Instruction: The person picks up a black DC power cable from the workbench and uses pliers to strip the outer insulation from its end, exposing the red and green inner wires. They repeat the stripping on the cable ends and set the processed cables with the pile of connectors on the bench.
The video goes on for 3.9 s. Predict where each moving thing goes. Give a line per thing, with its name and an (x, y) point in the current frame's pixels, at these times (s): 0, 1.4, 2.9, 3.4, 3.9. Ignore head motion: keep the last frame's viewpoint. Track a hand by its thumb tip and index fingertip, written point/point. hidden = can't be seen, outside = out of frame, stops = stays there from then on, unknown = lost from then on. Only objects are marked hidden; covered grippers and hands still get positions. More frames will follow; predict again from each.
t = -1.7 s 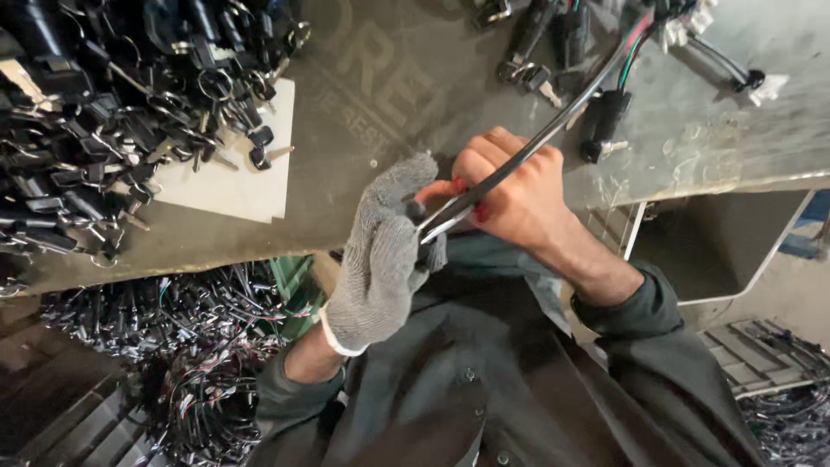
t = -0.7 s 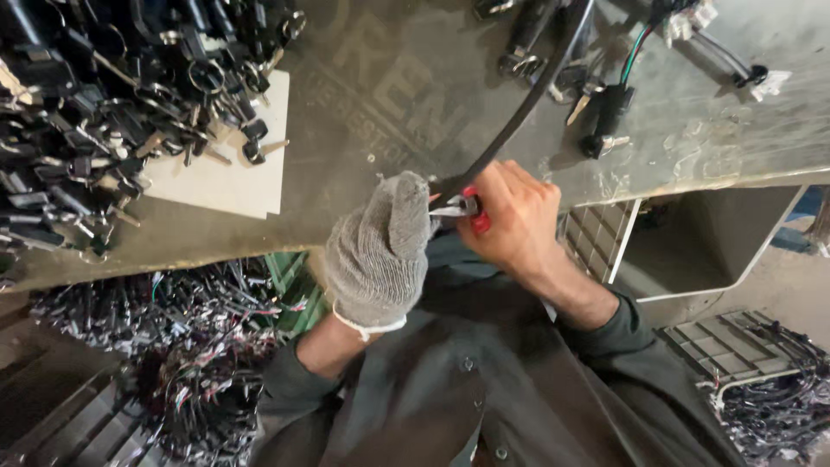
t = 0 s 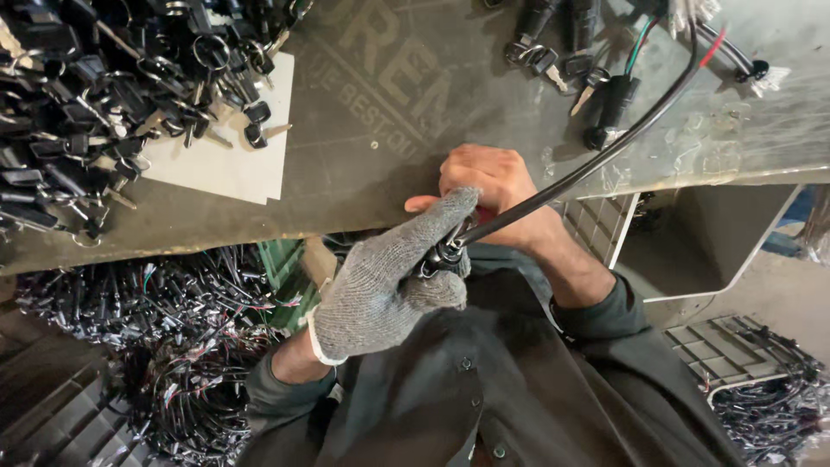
red and yellow pliers: (475, 215) (475, 127) stops
bunch of wired key switches: (560, 26) (560, 26) outside outside outside
left hand: (450, 288)/(456, 210) (422, 151)/(403, 94) (425, 147)/(409, 88) (424, 147)/(408, 89) (426, 152)/(405, 106)

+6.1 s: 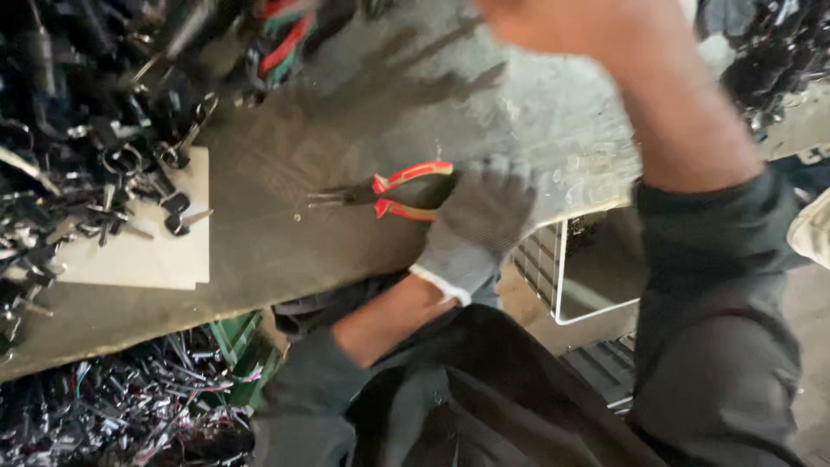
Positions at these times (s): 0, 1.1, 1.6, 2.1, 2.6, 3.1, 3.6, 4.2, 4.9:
black cable with key switch: hidden (464, 236) (441, 213) (329, 310) (512, 361) (284, 175) (207, 296) (202, 225) (264, 285)
bunch of wired key switches: (292, 32) (412, 70) stops
left hand: (518, 215)/(541, 175) (482, 264)/(451, 183) (378, 260)/(394, 244) (327, 343)/(357, 317) (485, 353)/(493, 335) (336, 247)/(352, 220) (370, 268)/(337, 255) (358, 255)/(334, 208) (369, 321)/(375, 278)
right hand: (477, 27)/(498, 25) (501, 175)/(484, 187) (420, 267)/(409, 273) (399, 295)/(386, 295) (738, 263)/(673, 342) (383, 241)/(348, 220) (394, 242)/(373, 212) (390, 248)/(372, 219) (385, 299)/(368, 301)

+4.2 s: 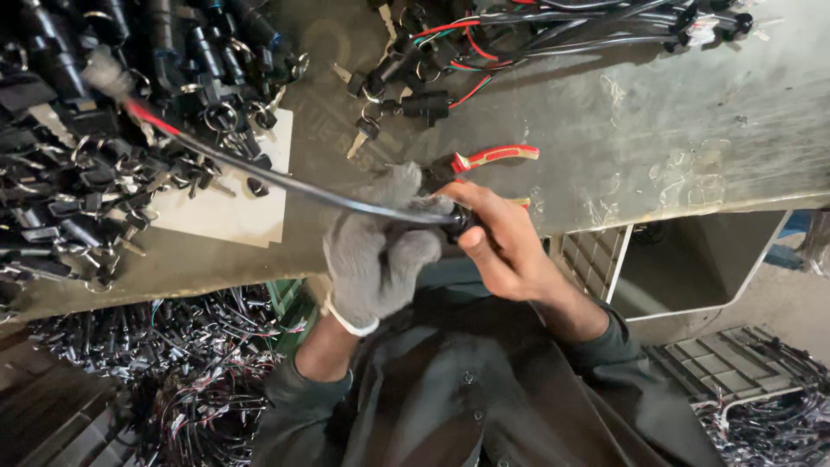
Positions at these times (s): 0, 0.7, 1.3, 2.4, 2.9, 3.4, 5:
red and yellow pliers: (467, 170) (467, 170) (467, 170) (457, 220) (461, 231) (464, 240) (480, 161)
black cable with key switch: (298, 188) (350, 262) (385, 99) (509, 154) (475, 138) (486, 146) hidden
left hand: (433, 234)/(413, 182) (440, 303)/(452, 260) (409, 201)/(433, 172) (407, 269)/(395, 189) (439, 262)/(395, 210) (408, 242)/(399, 209) (291, 154)/(195, 65)
right hand: (468, 230)/(451, 198) (450, 281)/(431, 280) (446, 238)/(461, 162) (430, 204)/(463, 199) (432, 226)/(451, 204) (448, 249)/(466, 221) (604, 36)/(588, 35)

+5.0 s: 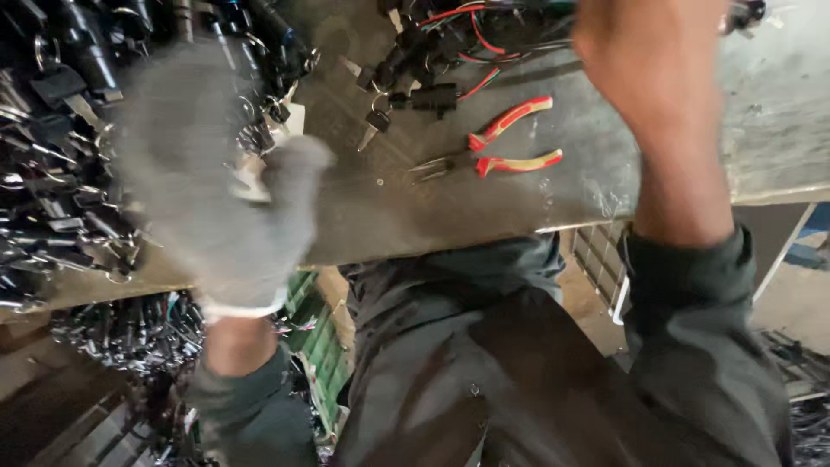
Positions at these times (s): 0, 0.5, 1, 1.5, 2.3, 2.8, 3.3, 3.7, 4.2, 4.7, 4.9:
red and yellow pliers: (486, 152) (486, 152) (486, 152) (486, 152) (486, 152) (486, 152) (486, 152) (486, 152) (486, 152) (494, 166) (561, 163)
black cable with key switch: hidden (479, 212) (411, 351) (566, 297) (378, 170) (322, 253) (298, 229) (297, 211) (328, 123) (366, 103) (460, 113)
left hand: (304, 140)/(215, 53) (460, 286)/(462, 277) (352, 241)/(389, 245) (503, 392)/(565, 327) (417, 229)/(431, 210) (447, 248)/(410, 208) (452, 241)/(425, 208) (455, 263)/(458, 221) (459, 226)/(466, 208) (406, 205)/(415, 178) (430, 233)/(441, 204)
right hand: (613, 25)/(597, 25) (503, 202)/(472, 183) (422, 348)/(430, 320) (548, 329)/(505, 280) (469, 218)/(455, 182) (468, 237)/(462, 198) (459, 228)/(447, 212) (449, 244)/(460, 247) (465, 245)/(448, 198) (484, 193)/(511, 140) (496, 200)/(508, 156)

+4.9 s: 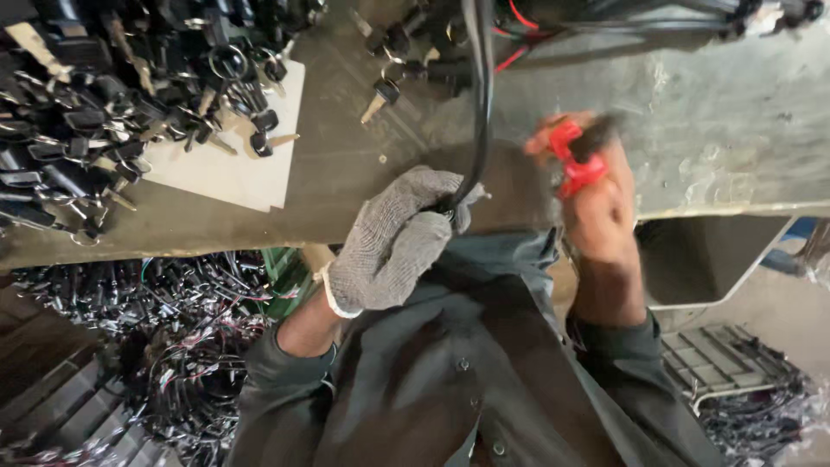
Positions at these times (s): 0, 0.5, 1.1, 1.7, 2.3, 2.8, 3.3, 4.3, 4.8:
red and yellow pliers: (578, 156) (479, 188) (488, 206) (493, 216) (486, 225) (485, 162) (505, 141) stops
black cable with key switch: (481, 91) (531, 110) (507, 103) (555, 108) (591, 186) (399, 89) hidden hidden hidden
black cable with key switch: hidden hidden hidden hidden hidden hidden hidden (389, 269) (544, 302)
left hand: (434, 219)/(449, 190) (426, 236)/(430, 175) (452, 261)/(436, 172) (440, 223)/(422, 184) (451, 296)/(466, 226) (393, 195)/(337, 94) (385, 115)/outside (305, 238)/(357, 218) (525, 338)/(518, 264)
right hand: (503, 187)/(521, 142) (444, 193)/(478, 166) (446, 197)/(479, 178) (487, 218)/(502, 195) (432, 226)/(478, 198) (456, 182)/(497, 142) outside/(591, 5) (395, 276)/(402, 239) (690, 316)/(557, 304)

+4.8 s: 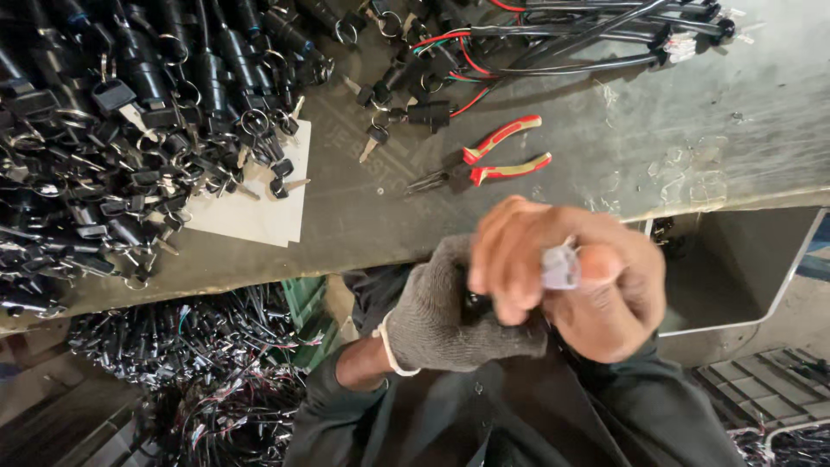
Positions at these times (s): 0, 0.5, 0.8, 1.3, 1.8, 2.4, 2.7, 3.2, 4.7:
red and yellow pliers: (480, 163) (480, 163) (480, 163) (480, 163) (480, 163) (480, 163) (480, 163) (480, 163) (482, 207)
black cable with key switch: (519, 288) (550, 272) (396, 148) (321, 263) (299, 259) (318, 209) (312, 208) (319, 203) (515, 144)
left hand: (521, 337)/(504, 267) (492, 314)/(491, 286) (413, 228)/(439, 206) (437, 250)/(421, 226) (448, 250)/(418, 236) (430, 239)/(399, 193) (449, 248)/(395, 187) (470, 259)/(463, 207) (424, 255)/(428, 201)
right hand: (588, 251)/(514, 276) (794, 159)/(745, 205) (463, 225)/(432, 166) (462, 247)/(462, 195) (461, 234)/(458, 206) (447, 235)/(453, 211) (446, 240)/(442, 208) (470, 235)/(448, 224) (454, 213)/(471, 183)

